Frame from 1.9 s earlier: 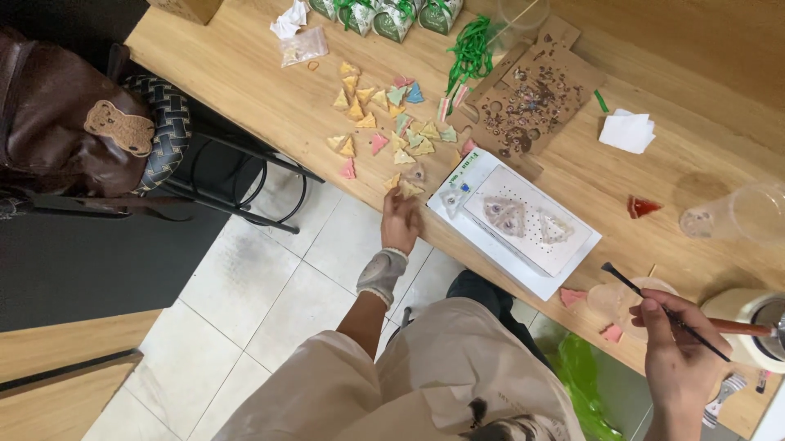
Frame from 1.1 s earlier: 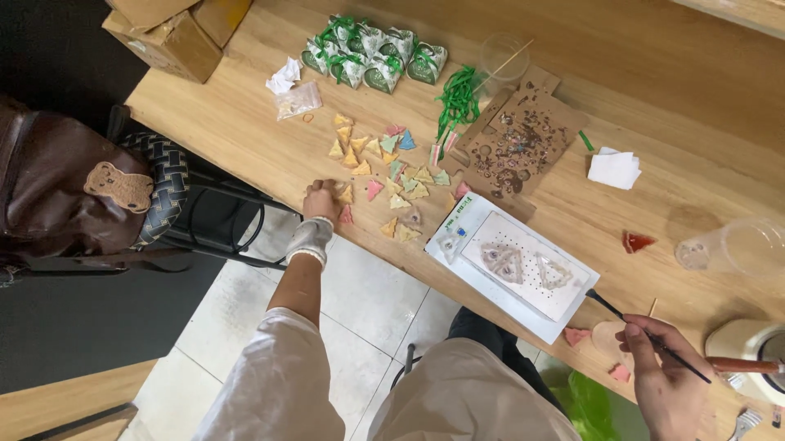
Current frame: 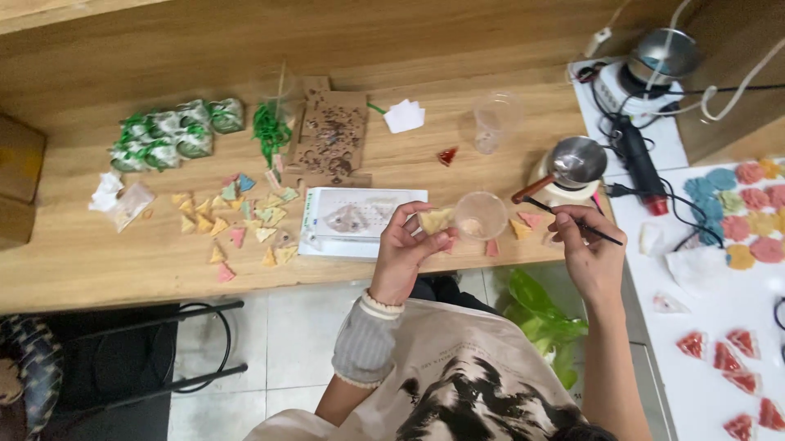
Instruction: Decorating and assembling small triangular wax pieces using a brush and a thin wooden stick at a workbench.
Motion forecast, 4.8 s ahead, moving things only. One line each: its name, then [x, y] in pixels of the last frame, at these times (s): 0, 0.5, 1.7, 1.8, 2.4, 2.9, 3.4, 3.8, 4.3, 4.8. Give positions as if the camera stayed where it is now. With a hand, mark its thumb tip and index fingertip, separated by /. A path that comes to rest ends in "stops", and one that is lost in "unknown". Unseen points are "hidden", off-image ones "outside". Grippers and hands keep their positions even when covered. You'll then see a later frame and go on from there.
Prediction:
black brush: [573, 220] [578, 223] [526, 181] stops
yellow triangular wax piece: [433, 220] [438, 216] [448, 216] [456, 218] [469, 223] [482, 222] stops
thin wooden stick: [480, 203] [480, 203] [537, 266] [577, 243] [568, 234] [569, 240] [565, 220] [566, 231] [562, 241] [574, 227]
left hand: [443, 237]/[431, 207] [403, 211]/[417, 210] [427, 224]/[442, 196] [434, 224]/[455, 196] [447, 221]/[470, 198] [461, 226]/[480, 198] [467, 232]/[471, 195] [453, 221]/[472, 199] [460, 227]/[475, 194] [468, 233]/[471, 192]
right hand: [561, 216]/[557, 211] [547, 233]/[543, 228] [532, 272]/[529, 277] [557, 248]/[548, 252] [509, 214]/[510, 215] [513, 212]/[514, 206] [505, 213]/[508, 211] [507, 207]/[510, 205] [505, 214]/[506, 205] [506, 212]/[505, 211]

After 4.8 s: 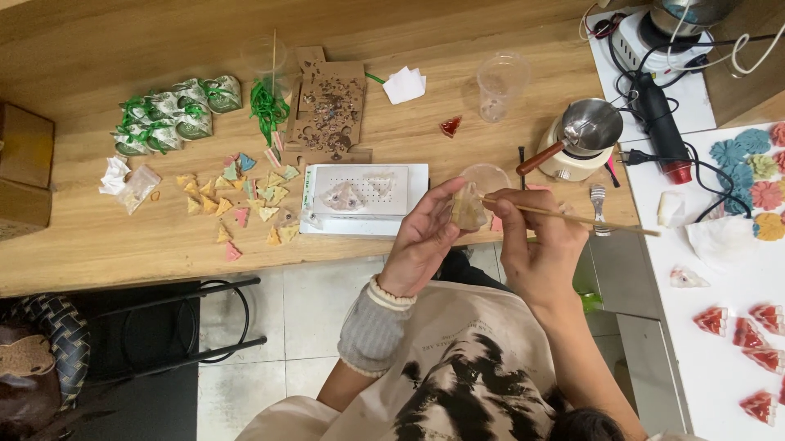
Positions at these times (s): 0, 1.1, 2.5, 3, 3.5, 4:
yellow triangular wax piece: [466, 208] [464, 201] [455, 216] stops
thin wooden stick: [570, 218] [579, 227] [557, 225] [551, 228] [565, 219] [562, 227]
left hand: [458, 224]/[463, 180] [461, 222]/[459, 173] [463, 234]/[458, 197] [462, 228]/[454, 199] stops

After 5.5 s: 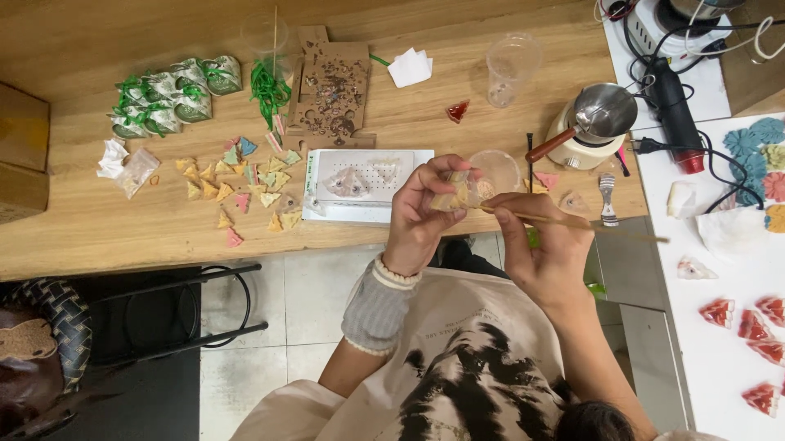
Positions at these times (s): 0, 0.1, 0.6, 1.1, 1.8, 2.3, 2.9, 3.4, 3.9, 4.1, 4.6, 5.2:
yellow triangular wax piece: [451, 196] [452, 194] [461, 196] [468, 200] [475, 197] [474, 198] [471, 195] [470, 194] [466, 193] [465, 192] [463, 190] [468, 199]
thin wooden stick: [574, 224] [579, 215] [558, 219] [564, 229] [593, 207] [589, 218] [569, 228] [561, 230] [565, 234] [555, 241] [562, 237] [604, 216]
left hand: [464, 211]/[449, 192] [466, 211]/[450, 191] [478, 219]/[469, 168] [485, 214]/[482, 180] [478, 233]/[486, 174] [474, 231]/[488, 175] [479, 226]/[484, 171] [484, 222]/[482, 172] [479, 222]/[475, 172] [478, 222]/[474, 172] [480, 217]/[469, 170] [478, 235]/[473, 171]
right hand: [496, 207]/[503, 201] [502, 201]/[503, 200] [507, 197]/[509, 195] [503, 207]/[504, 202] [518, 190]/[519, 190] [523, 192]/[520, 189] [506, 198]/[510, 196] [503, 198]/[510, 197] [496, 207]/[499, 206] [495, 209]/[497, 206] [495, 206]/[499, 205] [517, 194]/[518, 196]

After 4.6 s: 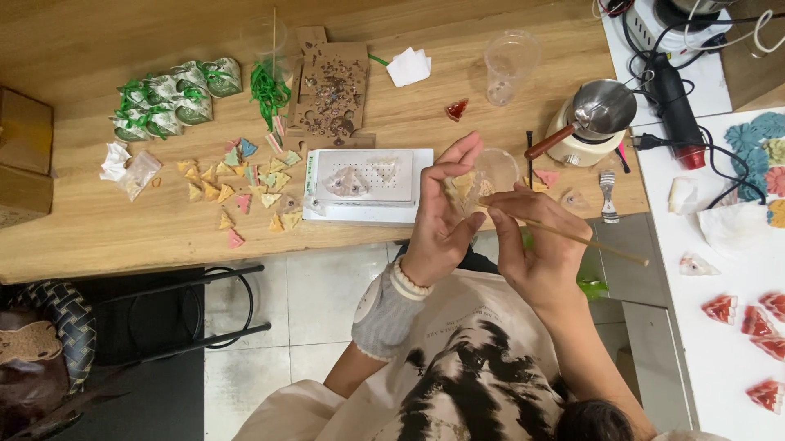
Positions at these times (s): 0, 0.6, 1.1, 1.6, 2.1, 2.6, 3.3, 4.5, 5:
yellow triangular wax piece: [462, 189] [467, 197] [464, 199] [470, 201] [469, 201] [464, 204] [466, 203] [472, 208] [453, 192]
thin wooden stick: [562, 234] [605, 213] [569, 236] [562, 250] [570, 249] [570, 242] [576, 240] [540, 199] [629, 168]
left hand: [480, 216]/[468, 169] [477, 233]/[471, 169] [473, 235]/[472, 175] [481, 236]/[478, 176] [481, 236]/[477, 175] [472, 242]/[473, 181] [474, 241]/[475, 181] [476, 243]/[485, 190] [464, 227]/[460, 169]
right hand: [495, 204]/[498, 203] [516, 191]/[517, 193] [481, 209]/[483, 200] [492, 199]/[499, 196] [497, 197]/[505, 197] [483, 211]/[488, 208] [489, 208]/[493, 206] [479, 228]/[481, 217] [545, 177]/[544, 179]

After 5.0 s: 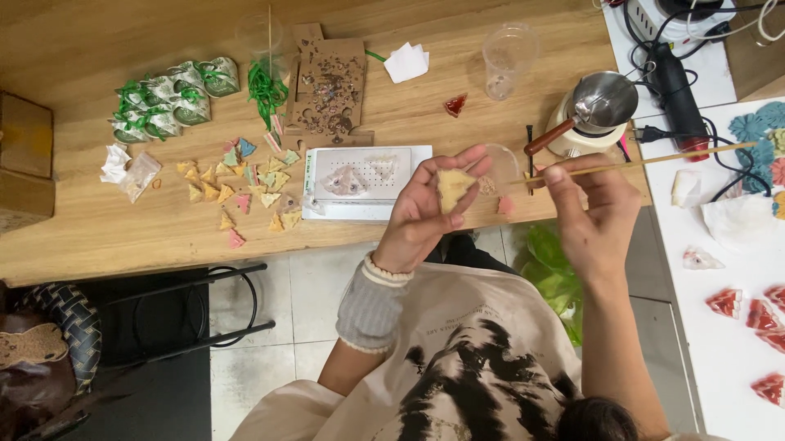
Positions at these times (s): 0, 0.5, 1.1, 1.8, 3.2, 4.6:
yellow triangular wax piece: [453, 189] [416, 200] [429, 193] [484, 173] [481, 171] [482, 166]
thin wooden stick: [632, 163] [539, 189] [499, 121] stops
small metal fork: [606, 190] [606, 190] [607, 192] [627, 197] hidden [503, 174]
left hand: [464, 224]/[459, 165] [414, 218]/[417, 175] [418, 194]/[423, 162] [476, 185]/[486, 149] [480, 190]/[479, 159] [484, 186]/[482, 154]
right hand: [545, 172]/[545, 174] [536, 235]/[550, 248] [610, 215]/[628, 228] [631, 218]/[623, 230] [553, 173]/[539, 186] [531, 182]/[531, 204]

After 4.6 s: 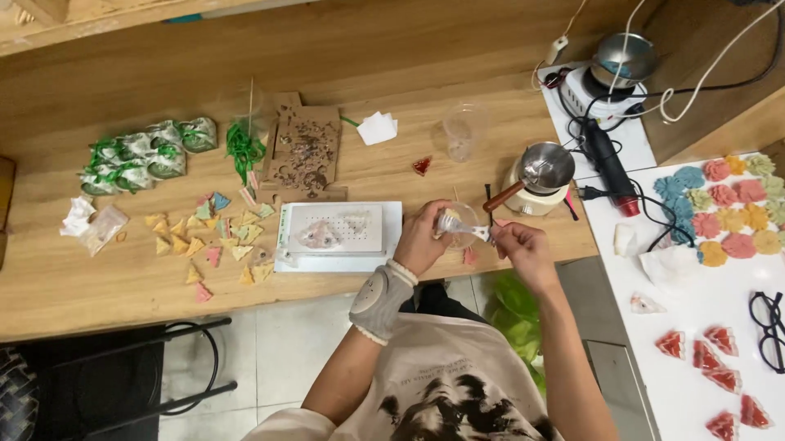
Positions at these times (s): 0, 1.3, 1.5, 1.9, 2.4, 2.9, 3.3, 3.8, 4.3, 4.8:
yellow triangular wax piece: [448, 218] [431, 222] [442, 225] [442, 212] [462, 209] [459, 218] [457, 210] [461, 211] [458, 218] [454, 227]
small metal fork: [466, 228] [556, 243] [557, 235] stops
left hand: [451, 236]/[447, 207] [421, 217]/[442, 219] [423, 216]/[447, 221] [434, 221]/[444, 201] [449, 222]/[459, 201] [462, 230]/[463, 217] [464, 227]/[461, 210] [458, 225]/[455, 227] [457, 235]/[454, 245] [439, 221]/[455, 212]
right hand: [492, 232]/[494, 252] [573, 252]/[561, 261] [556, 250]/[575, 250] [459, 224]/[457, 203] [477, 213]/[481, 196] [478, 220]/[475, 205] [477, 211]/[490, 187] [481, 212]/[472, 204] [475, 217]/[475, 203] [464, 226]/[468, 207]

